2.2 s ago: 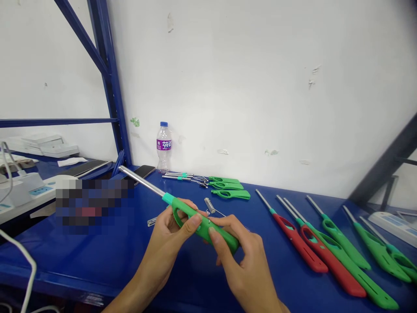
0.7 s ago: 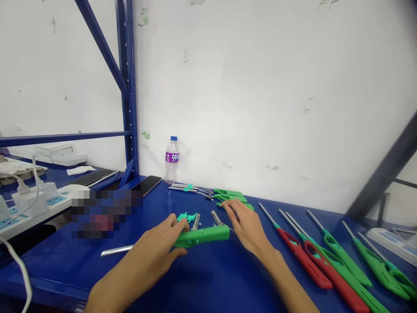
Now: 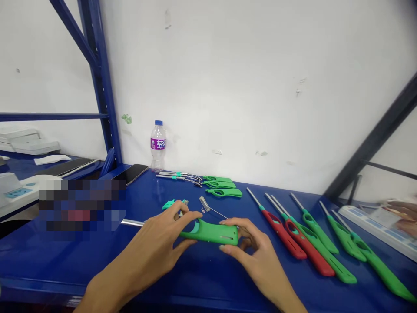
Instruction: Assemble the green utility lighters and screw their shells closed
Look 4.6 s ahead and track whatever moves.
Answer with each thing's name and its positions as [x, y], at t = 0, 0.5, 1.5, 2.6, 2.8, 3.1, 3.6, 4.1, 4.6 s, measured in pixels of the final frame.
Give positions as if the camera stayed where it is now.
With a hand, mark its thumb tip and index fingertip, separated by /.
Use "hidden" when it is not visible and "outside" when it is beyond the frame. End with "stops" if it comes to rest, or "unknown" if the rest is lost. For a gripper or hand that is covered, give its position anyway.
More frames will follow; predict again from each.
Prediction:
assembled green utility lighter: [199, 230] [206, 229] [385, 258] [362, 249] stops
green lighter shell half: [225, 194] [225, 194] [225, 194] [225, 199] [227, 201] [237, 195] [213, 231] [213, 238] [210, 240]
green lighter shell half: [225, 191] [225, 191] [225, 191] [226, 196] [228, 198] [240, 192] [217, 224] [237, 207] [244, 205]
left hand: [189, 235]/[203, 219] [187, 231]/[202, 218] [203, 228]/[207, 224] [193, 219]/[201, 223] [193, 222]/[204, 224] [195, 222]/[204, 224] [187, 213]/[192, 214] [197, 235]/[206, 227] [185, 243]/[193, 240]
right hand: [221, 244]/[221, 227] [220, 246]/[218, 223] [364, 242]/[381, 250] [231, 204]/[231, 198] [231, 203]/[232, 199] [238, 200]/[236, 194] [222, 244]/[218, 233] [239, 205]/[239, 200] [182, 182]/[183, 175]

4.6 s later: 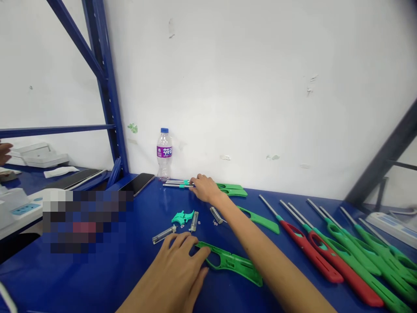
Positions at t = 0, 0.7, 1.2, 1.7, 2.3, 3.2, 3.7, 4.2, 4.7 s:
green lighter shell half: [229, 262] [231, 265] [227, 261] [233, 263] [235, 262] [238, 265] [242, 266] [245, 270] [243, 273]
metal nozzle tube with teal collar and wires: [186, 183] [181, 210] [191, 223] [199, 239] [191, 245] [196, 252] stops
left hand: [199, 265]/[208, 260] [186, 222]/[198, 199] [188, 227]/[200, 223] [197, 238]/[209, 243] [195, 243]/[205, 245] [201, 250]/[209, 257] [202, 249]/[210, 259] [204, 253]/[211, 256] [203, 252]/[210, 256]
right hand: [191, 191]/[192, 184] [197, 203]/[197, 206] [238, 272]/[237, 253] [239, 269]/[236, 255] [236, 274]/[230, 257] [241, 265]/[244, 266] [245, 258]/[247, 262] [247, 262]/[246, 267] [246, 269]/[244, 273]

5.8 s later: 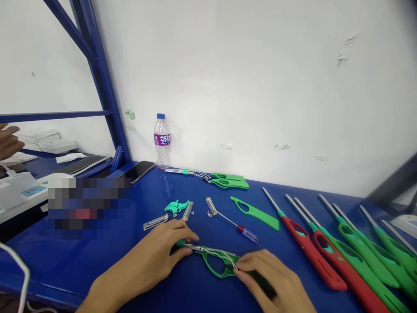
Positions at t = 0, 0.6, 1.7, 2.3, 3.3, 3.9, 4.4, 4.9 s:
green lighter shell half: [233, 266] [233, 270] [232, 267] [237, 284] [233, 277] [237, 279] stops
metal nozzle tube with teal collar and wires: [182, 244] [179, 249] [180, 248] [179, 260] [176, 256] [179, 255] stops
teal plastic trigger: [172, 207] [172, 207] [163, 213] [220, 287] [217, 268] [220, 267] [224, 271] [224, 267]
left hand: [191, 251]/[200, 244] [166, 208]/[163, 210] [165, 212]/[162, 217] [208, 283]/[204, 292] [209, 269]/[204, 278] [209, 265]/[205, 278] [213, 269]/[210, 277] [204, 258]/[219, 264]
right hand: [240, 272]/[237, 277] [239, 271]/[239, 280] [238, 268]/[235, 269] [239, 278]/[234, 282] [238, 277]/[234, 281] [242, 273]/[238, 278] [238, 281]/[235, 284] [237, 281]/[237, 284]

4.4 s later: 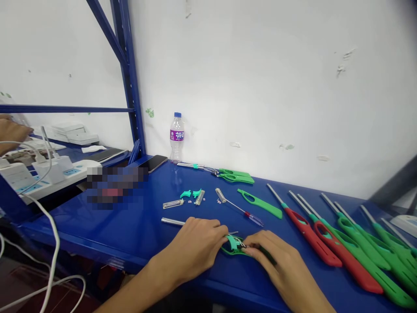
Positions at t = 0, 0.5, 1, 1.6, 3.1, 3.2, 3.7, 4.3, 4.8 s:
teal plastic trigger: [233, 242] [233, 240] [233, 239] [235, 243] [235, 245] [235, 245] [235, 246] [234, 246] [237, 250]
left hand: [224, 237]/[221, 245] [216, 230]/[229, 236] [214, 228]/[229, 235] [229, 242]/[230, 243] [229, 248]/[230, 244] [229, 247]/[230, 244] [213, 238]/[230, 243] [211, 237]/[226, 244] [209, 238]/[233, 246]
right hand: [246, 247]/[243, 250] [245, 247]/[245, 250] [246, 247]/[244, 250] [248, 247]/[245, 252] [247, 251]/[242, 250] [247, 252]/[241, 249] [244, 253]/[249, 259] [250, 258]/[247, 262] [250, 255]/[253, 262]

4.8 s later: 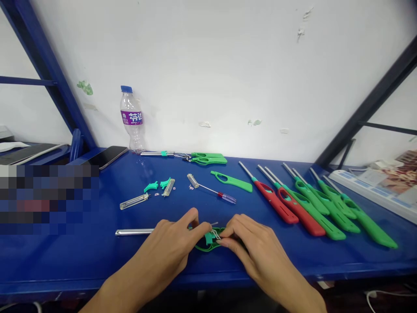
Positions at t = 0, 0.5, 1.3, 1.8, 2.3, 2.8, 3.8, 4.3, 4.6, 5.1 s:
metal nozzle tube with teal collar and wires: [159, 231] [160, 231] [167, 230] [165, 230] [165, 228] stops
left hand: [179, 232]/[206, 232] [185, 230]/[209, 231] [180, 226]/[187, 228] [179, 227]/[181, 236] [177, 228]/[178, 235] stops
right hand: [222, 238]/[224, 245] [223, 241]/[223, 251] [223, 244]/[218, 246] [222, 241]/[216, 243] [222, 242]/[215, 245] [223, 241]/[215, 244] [209, 243]/[204, 222] [210, 246]/[205, 239] [209, 245]/[206, 239] [203, 238]/[201, 231]

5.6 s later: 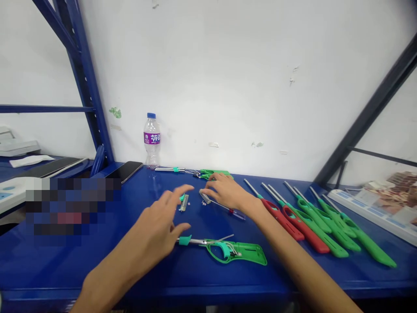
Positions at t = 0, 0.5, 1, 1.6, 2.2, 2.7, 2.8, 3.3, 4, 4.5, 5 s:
clear lighter fuel tank: [205, 198] [205, 198] [203, 197] [198, 190] [190, 194] [189, 203] [189, 200] [186, 201] stops
left hand: [185, 221]/[189, 193] [168, 203]/[171, 200] [167, 212]/[176, 208] [175, 217]/[179, 218] [177, 216]/[174, 226] [177, 212]/[177, 219] [176, 213]/[177, 220] [177, 197]/[176, 198] [181, 201]/[183, 202] [184, 204]/[184, 208] [174, 219]/[173, 223]
right hand: [203, 192]/[207, 192] [205, 189]/[209, 191] [202, 196]/[208, 197] [197, 192]/[201, 192] [193, 198]/[189, 193] [191, 204]/[188, 201] [192, 203]/[188, 201] [188, 204]/[185, 202] [193, 200]/[185, 199] [199, 198]/[185, 199] [198, 200]/[184, 199]

